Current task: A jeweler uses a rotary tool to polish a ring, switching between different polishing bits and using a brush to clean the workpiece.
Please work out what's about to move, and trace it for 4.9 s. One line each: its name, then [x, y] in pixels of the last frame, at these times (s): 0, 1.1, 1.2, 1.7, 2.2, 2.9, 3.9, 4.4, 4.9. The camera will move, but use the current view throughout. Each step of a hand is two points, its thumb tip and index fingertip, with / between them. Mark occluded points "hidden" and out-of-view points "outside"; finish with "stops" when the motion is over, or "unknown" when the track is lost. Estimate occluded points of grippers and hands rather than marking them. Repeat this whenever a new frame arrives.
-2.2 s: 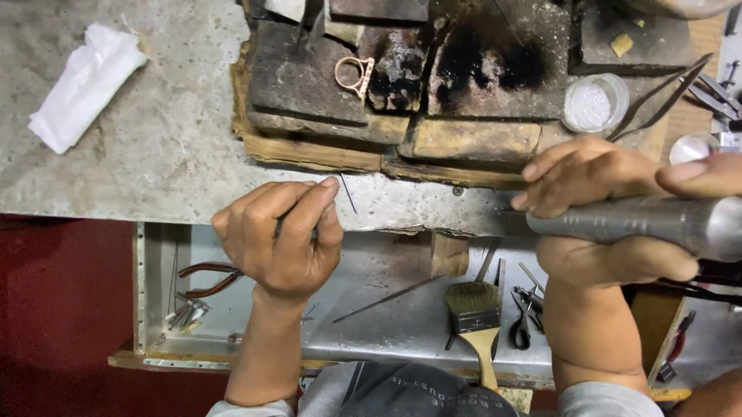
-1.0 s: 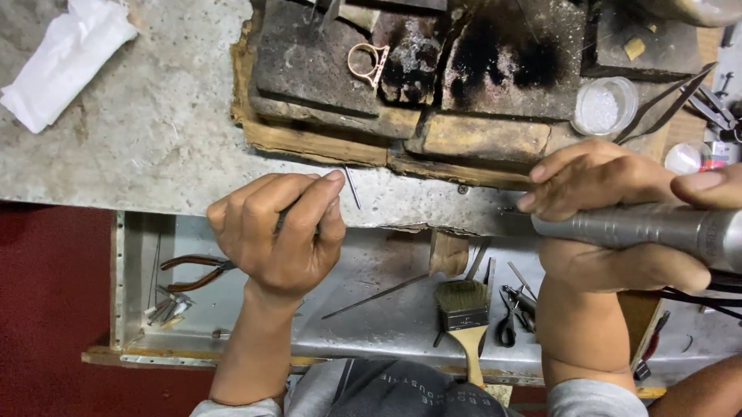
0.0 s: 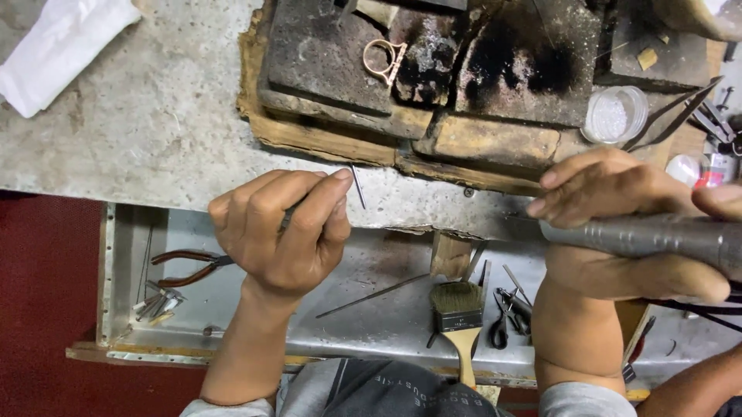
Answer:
silver rotary tool handpiece: [649, 237] [718, 253] [712, 260] [696, 254] [684, 248] [690, 250] [682, 247] [687, 249] [699, 253]
right hand: [699, 302]/[584, 218] [695, 292]/[699, 216] [670, 290]/[698, 217] [684, 294]/[706, 215] [671, 276]/[664, 219] [716, 303]/[676, 218] [711, 311]/[646, 220] [685, 260]/[687, 213] [722, 295]/[688, 213]

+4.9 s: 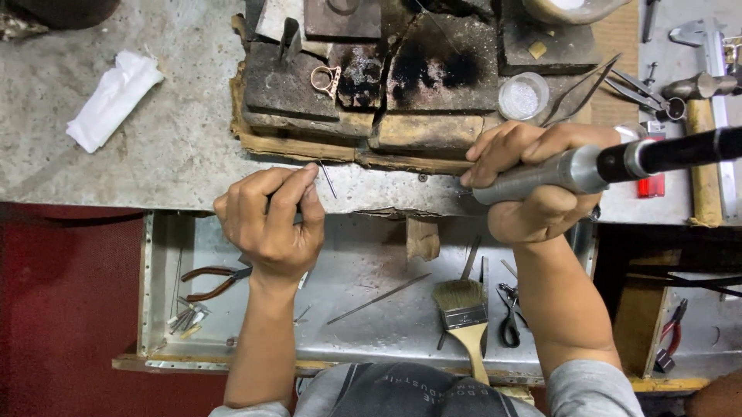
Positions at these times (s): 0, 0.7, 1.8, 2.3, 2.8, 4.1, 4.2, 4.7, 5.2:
silver rotary tool handpiece: [547, 176] [654, 254] [480, 353] [520, 365] [515, 352] [528, 357] [529, 357] [538, 359] [546, 362]
left hand: [310, 184]/[311, 170] [309, 186]/[311, 169] [489, 367]/[496, 351] [530, 380]/[523, 352] [519, 360]/[516, 344] [547, 375]/[532, 350] [549, 375]/[533, 351] [562, 380]/[542, 350] [566, 381]/[548, 360]
right hand: [557, 199]/[543, 150] [695, 307]/[662, 220] [503, 406]/[493, 408] [542, 389]/[557, 380] [531, 374]/[551, 364] [555, 388]/[569, 376] [557, 388]/[569, 374] [572, 377]/[579, 365] [584, 377]/[596, 368]

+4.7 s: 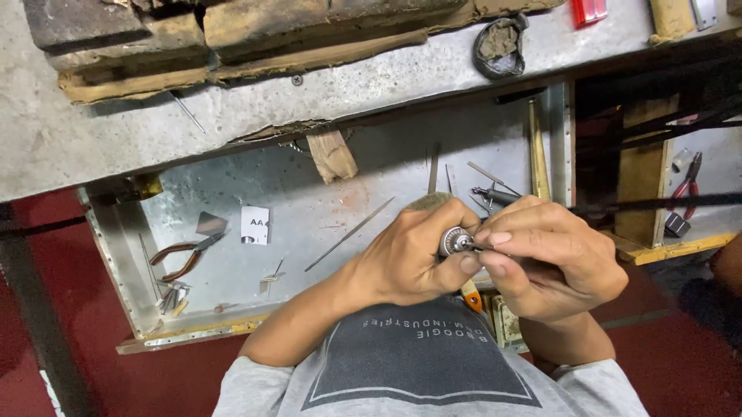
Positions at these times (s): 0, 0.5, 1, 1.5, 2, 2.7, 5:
silver rotary tool handpiece: [456, 242] [460, 243] [466, 251] [461, 255] [449, 254] [444, 252] [497, 93]
left hand: [475, 257]/[474, 234] [475, 256]/[476, 243] [487, 266]/[476, 245] [473, 267]/[471, 252] [465, 271]/[463, 249] [452, 259]/[454, 247] [290, 273]/[296, 268]
right hand: [487, 251]/[496, 237] [498, 248]/[510, 234] [488, 253]/[503, 237] [497, 266]/[499, 248] [473, 281]/[480, 264] [463, 279]/[473, 267] [512, 85]/[464, 84]

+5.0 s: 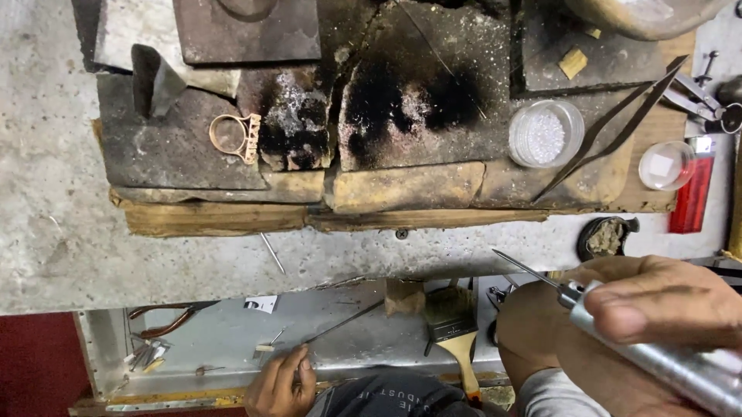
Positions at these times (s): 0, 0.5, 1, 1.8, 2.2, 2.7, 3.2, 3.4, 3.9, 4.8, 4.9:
silver rotary tool handpiece: [655, 353] [656, 370] [639, 331] [635, 328] [634, 331] [633, 331] [631, 333] [630, 334] [634, 334] [623, 325] [622, 326]
right hand: [681, 361]/[603, 308] outside/[611, 332] outside/[598, 297] outside/[600, 298] outside/[575, 306] outside/[575, 305] outside/[569, 311] outside/[568, 307] outside/[573, 295] outside/[572, 293] outside/[568, 292]

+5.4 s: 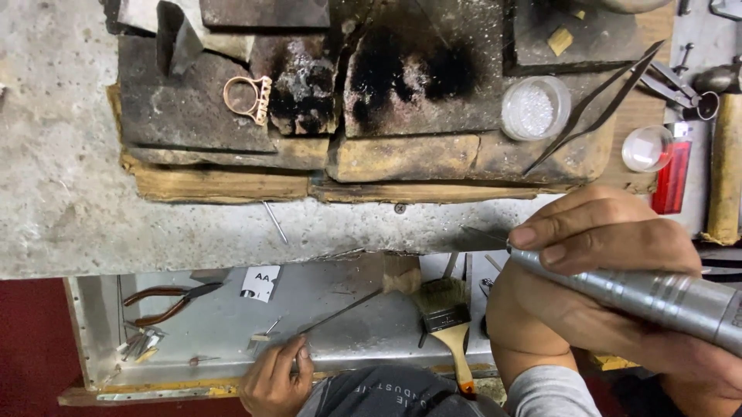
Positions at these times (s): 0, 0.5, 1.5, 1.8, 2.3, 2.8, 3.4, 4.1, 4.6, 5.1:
silver rotary tool handpiece: [632, 292] [658, 307] [424, 336] [479, 373] [487, 374] [480, 359] [488, 368] stops
left hand: [300, 346]/[302, 339] [300, 345]/[300, 338] [460, 412]/[482, 389] [494, 394]/[485, 361] [499, 383]/[482, 360] [499, 382]/[491, 349] [499, 377]/[491, 349] [498, 385]/[491, 359] [496, 383]/[486, 365] [486, 374]/[482, 361]
right hand: [703, 390]/[569, 277] outside/[604, 289] [392, 357]/[388, 370] [518, 411]/[529, 392] [493, 408]/[518, 407] outside/[555, 414] [512, 399]/[533, 400] [507, 399]/[533, 403] [504, 396]/[529, 396] [510, 394]/[528, 397]

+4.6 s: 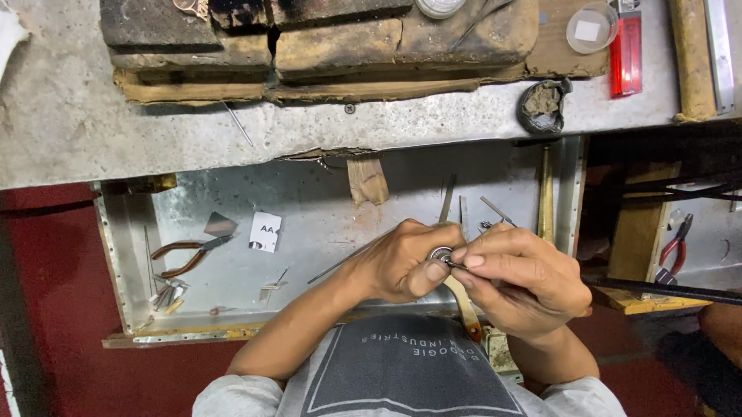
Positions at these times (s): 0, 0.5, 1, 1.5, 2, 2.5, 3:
left hand: [447, 262]/[450, 262] [443, 262]/[449, 263] [458, 280]/[449, 263] [465, 282]/[454, 263] [468, 283]/[453, 263] [468, 287]/[456, 262] [459, 272]/[445, 261]
right hand: [452, 269]/[470, 260] [456, 266]/[468, 260] [455, 280]/[461, 277] [458, 283]/[459, 280] [459, 283]/[460, 279] [480, 285]/[479, 280] [452, 270]/[455, 258]

